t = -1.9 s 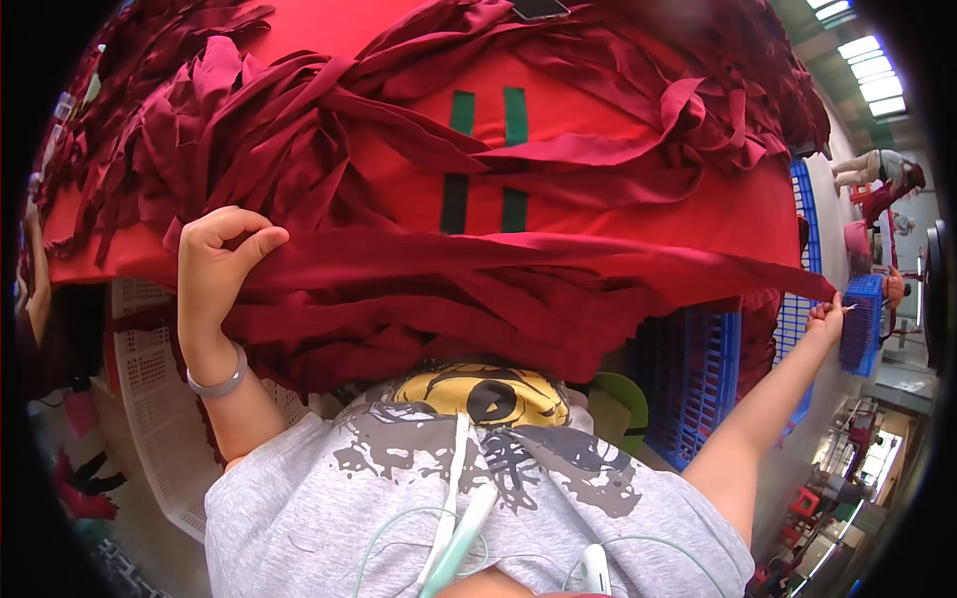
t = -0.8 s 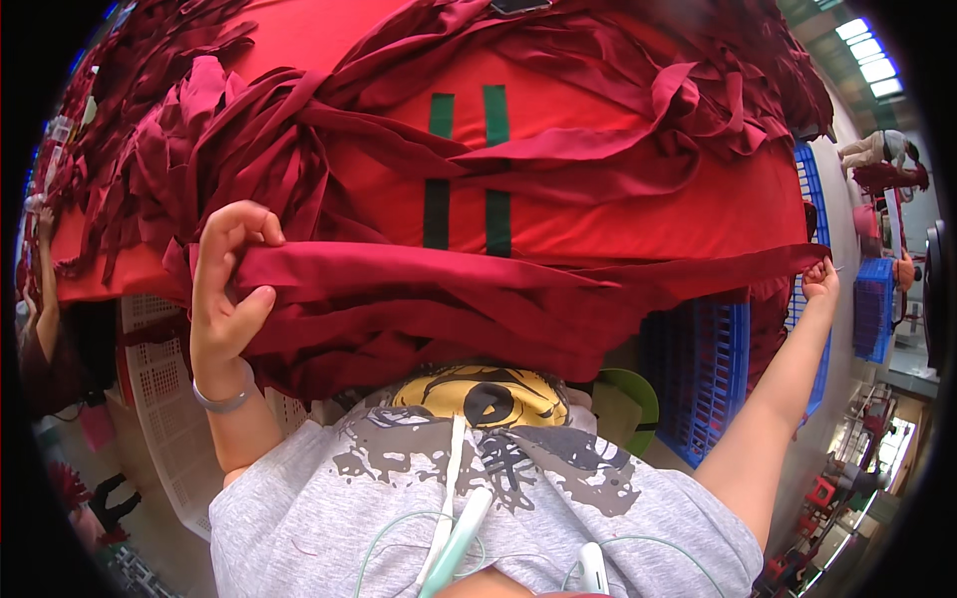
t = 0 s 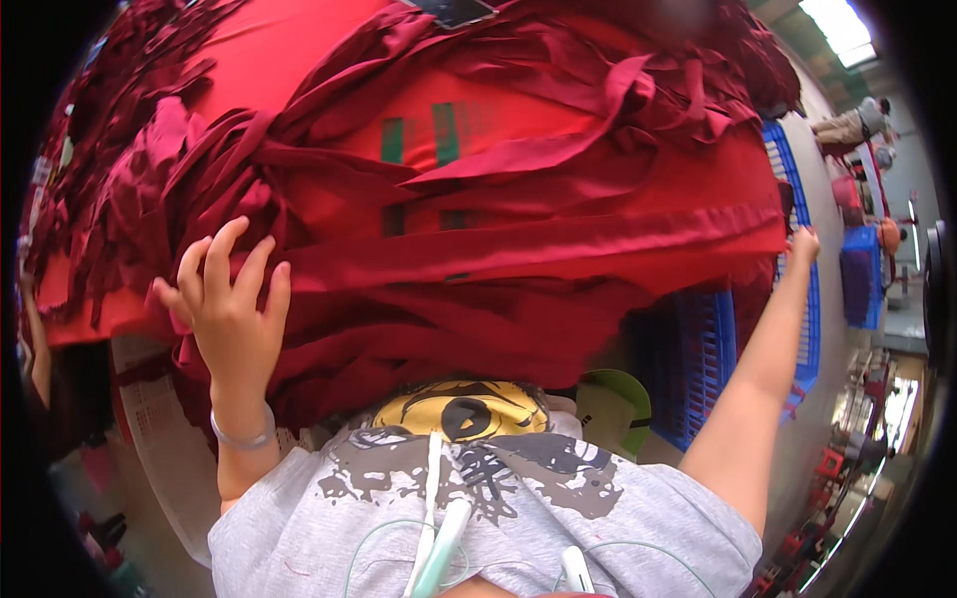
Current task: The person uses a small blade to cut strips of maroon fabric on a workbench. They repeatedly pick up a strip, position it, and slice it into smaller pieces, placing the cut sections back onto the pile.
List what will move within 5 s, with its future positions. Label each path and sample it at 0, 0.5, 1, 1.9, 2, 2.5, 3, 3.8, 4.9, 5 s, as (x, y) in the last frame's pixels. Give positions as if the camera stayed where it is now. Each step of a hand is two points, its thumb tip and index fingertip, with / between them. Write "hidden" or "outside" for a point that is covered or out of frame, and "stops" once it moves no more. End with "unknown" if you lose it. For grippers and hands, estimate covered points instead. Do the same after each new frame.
small blade with orange handle: (785, 223) (640, 204) (467, 202) (459, 257) (462, 253) (523, 213) (445, 266) (446, 241) (589, 179) (670, 203)
maroon fabric strip: (501, 250) (496, 251) (463, 257) (457, 261) (456, 262) (458, 253) (450, 255) (451, 255) (440, 315) (379, 350)
left hand: (267, 266)/(266, 245) (427, 317)/(432, 261) (437, 319)/(446, 265) (434, 322)/(446, 268) (432, 320)/(447, 265) (425, 315)/(431, 254) (419, 306)/(426, 260) (418, 307)/(436, 264) (344, 338)/(345, 325) (224, 353)/(223, 337)
right hand: (802, 222)/(803, 221) (638, 227)/(648, 182) (490, 244)/(487, 200) (465, 299)/(460, 253) (468, 285)/(467, 245) (519, 247)/(530, 205) (457, 302)/(451, 266) (455, 279)/(457, 240) (571, 180)/(584, 200) (651, 195)/(659, 226)

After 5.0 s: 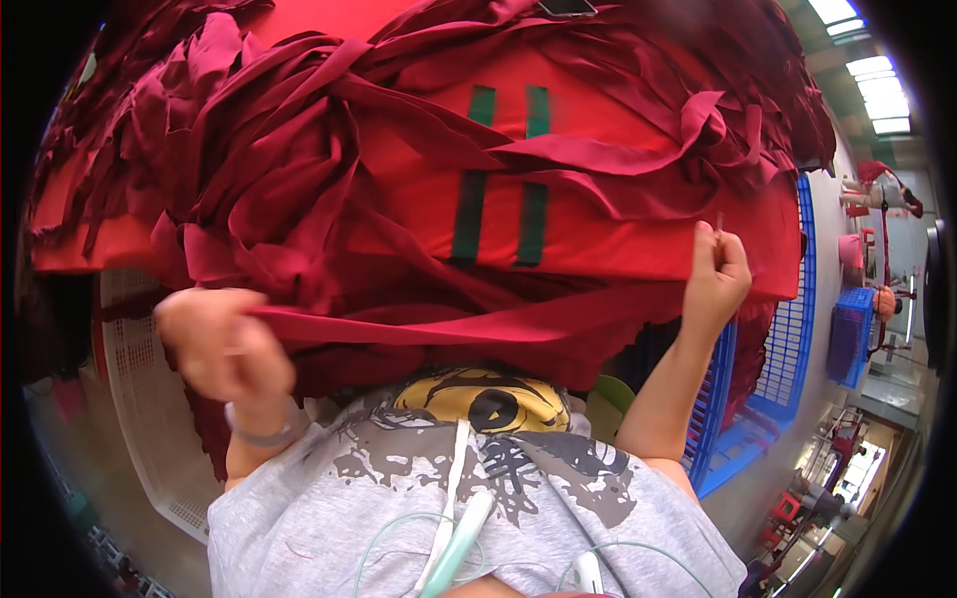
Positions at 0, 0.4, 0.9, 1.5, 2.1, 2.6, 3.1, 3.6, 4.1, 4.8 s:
small blade with orange handle: (719, 233) (693, 244) (649, 261) hidden hidden (696, 240) (529, 261) (525, 258) stops
maroon fabric strip: (621, 193) (621, 193) (520, 279) (581, 216) (555, 248) (552, 247) (522, 252) (518, 250) stops
left hand: (246, 311)/(247, 292) (515, 197)/(511, 163) (440, 346)/(430, 323) (286, 215)/(278, 223) (321, 232)/(329, 204) (448, 297)/(465, 247) (479, 294)/(507, 244) (485, 301)/(511, 247) (483, 299)/(495, 239) (476, 292)/(498, 249)
right hand: (705, 221)/(705, 252) (707, 248)/(715, 294) (627, 238)/(582, 266) (838, 227)/(835, 213) (801, 256)/(796, 265) (688, 263)/(698, 238) (527, 295)/(539, 257) (528, 300)/(534, 265) (527, 285)/(533, 250) (526, 289)/(535, 253)

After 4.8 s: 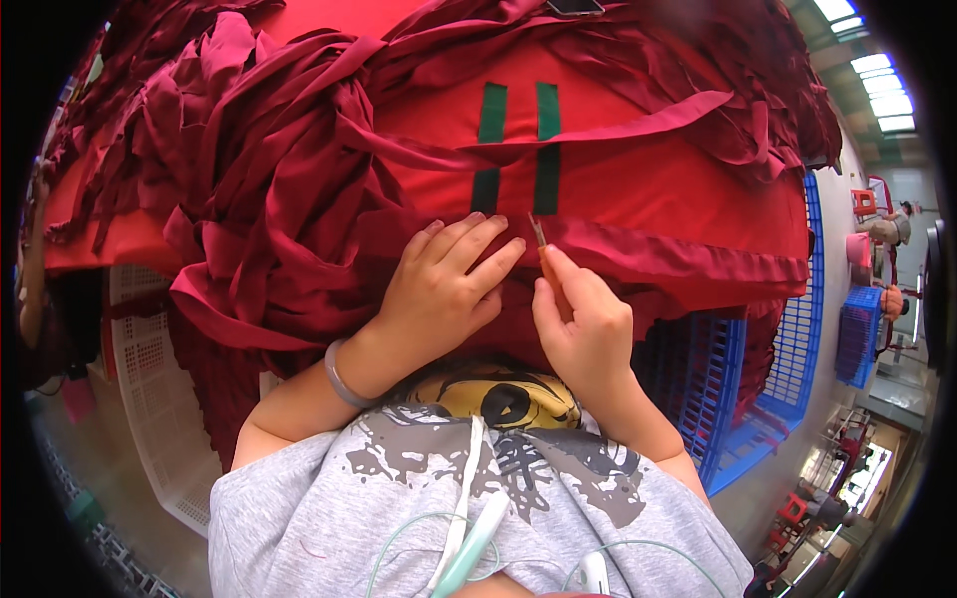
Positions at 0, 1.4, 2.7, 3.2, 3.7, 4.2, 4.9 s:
small blade with orange handle: (541, 245) (534, 241) hidden (709, 177) hidden hidden (744, 221)
maroon fabric strip: (534, 144) (534, 144) (534, 144) (561, 207) (578, 175) (528, 214) (568, 226)
left hand: (492, 285)/(515, 242) (485, 283)/(520, 245) (504, 146)/(504, 81) (432, 283)/(458, 274) (270, 215)/(287, 194) (354, 236)/(360, 197) (443, 263)/(451, 207)
right hand: (542, 283)/(551, 247) (539, 275)/(541, 239) (669, 266)/(664, 307) (689, 153)/(668, 142) (834, 216)/(831, 208) (819, 270)/(816, 265) (740, 222)/(759, 211)

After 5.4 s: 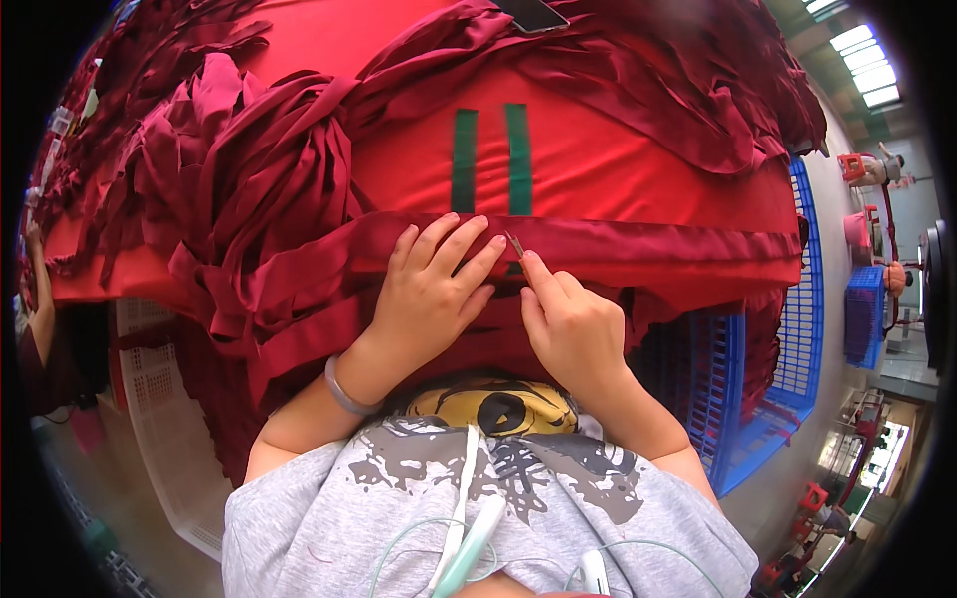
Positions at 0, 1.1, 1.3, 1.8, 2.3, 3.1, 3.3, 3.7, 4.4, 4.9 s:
small blade with orange handle: (520, 253) (508, 241) (510, 245) (511, 251) (529, 231) (552, 222) (533, 238) (520, 216) hidden hidden
maroon fabric strip: (516, 239) (512, 240) (511, 239) (511, 240) (512, 241) (515, 240) (514, 239) (513, 241) (458, 281) hidden
left hand: (483, 290)/(499, 240) (478, 285)/(489, 234) (480, 282)/(488, 238) (479, 285)/(491, 234) (483, 291)/(501, 243) (479, 293)/(506, 247) (481, 294)/(505, 247) (481, 294)/(505, 248) (285, 279)/(292, 278) (422, 24)/outside
right hand: (529, 293)/(530, 254) (515, 277)/(514, 247) (517, 281)/(518, 249) (518, 292)/(520, 260) (534, 267)/(536, 234) (552, 243)/(558, 204) (544, 261)/(541, 225) (532, 254)/(532, 215) (632, 183)/(631, 197) (631, 239)/(654, 273)

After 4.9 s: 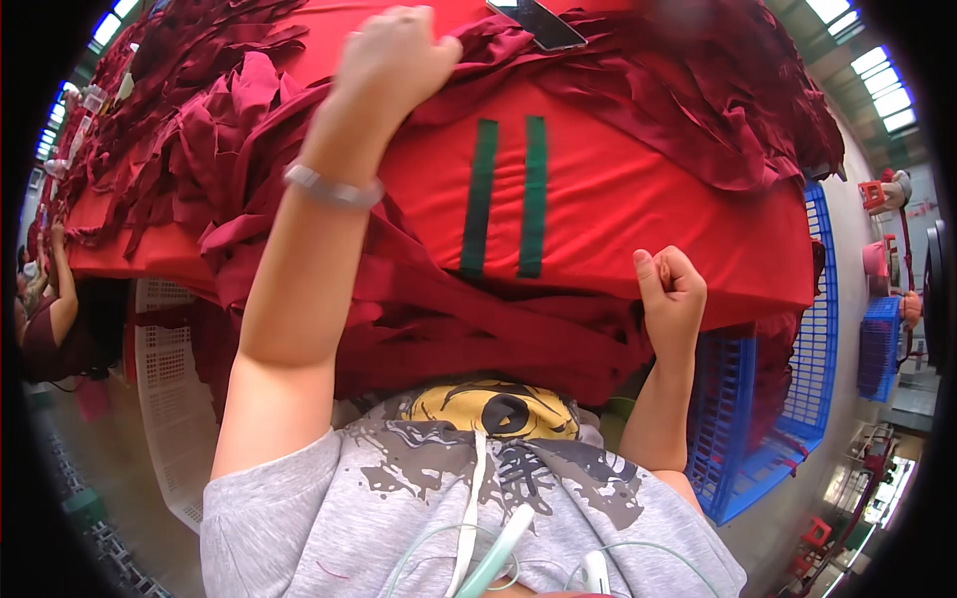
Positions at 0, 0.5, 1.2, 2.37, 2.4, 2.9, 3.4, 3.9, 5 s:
small blade with orange handle: hidden hidden hidden (637, 188) (639, 188) (795, 263) (833, 289) hidden hidden
maroon fabric strip: hidden (507, 131) (515, 227) (543, 243) (554, 245) (558, 241) (570, 233) (548, 270) (578, 265)
black smartphone: (537, 22) (537, 22) (517, 39) (541, 22) stops
left hand: (446, 39)/(418, 13) (484, 181)/(470, 172) (476, 287)/(480, 279) (492, 314)/(503, 290) (495, 316)/(507, 294) (396, 253)/(397, 243) (323, 219)/(333, 210) (416, 271)/(447, 252) (422, 266)/(423, 233)
right hand: (638, 251)/(659, 285) (653, 280)/(672, 316) (543, 48)/(566, 58) (612, 189)/(553, 188) (643, 177)/(559, 153) (825, 208)/(819, 193) (817, 261)/(814, 268) (795, 250)/(805, 262) (795, 247)/(796, 247)

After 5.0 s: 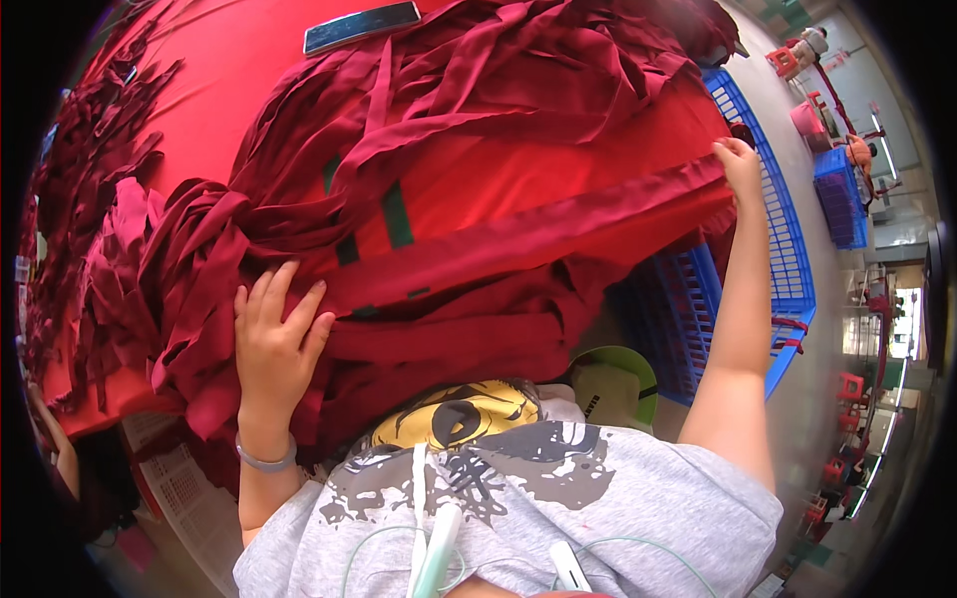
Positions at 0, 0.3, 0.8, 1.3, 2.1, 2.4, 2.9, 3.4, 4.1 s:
small blade with orange handle: hidden hidden (423, 275) (416, 265) (413, 253) (415, 275) (407, 258) (405, 209) (587, 252)
maroon fabric strip: (478, 251) (434, 263) (417, 271) (408, 272) (412, 271) (410, 271) (411, 271) (410, 271) hidden
left hand: (325, 317)/(315, 286) (392, 318)/(388, 272) (415, 323)/(406, 278) (411, 321)/(389, 270) (407, 320)/(399, 277) (408, 321)/(398, 279) (409, 321)/(400, 278) (391, 315)/(389, 282) (352, 196)/(343, 167)
right hand: (714, 142)/(716, 140) (503, 226)/(514, 195) (449, 310)/(431, 273) (432, 303)/(420, 265) (435, 293)/(419, 260) (440, 311)/(420, 276) (430, 291)/(417, 257) (417, 216)/(418, 212) (545, 229)/(583, 258)

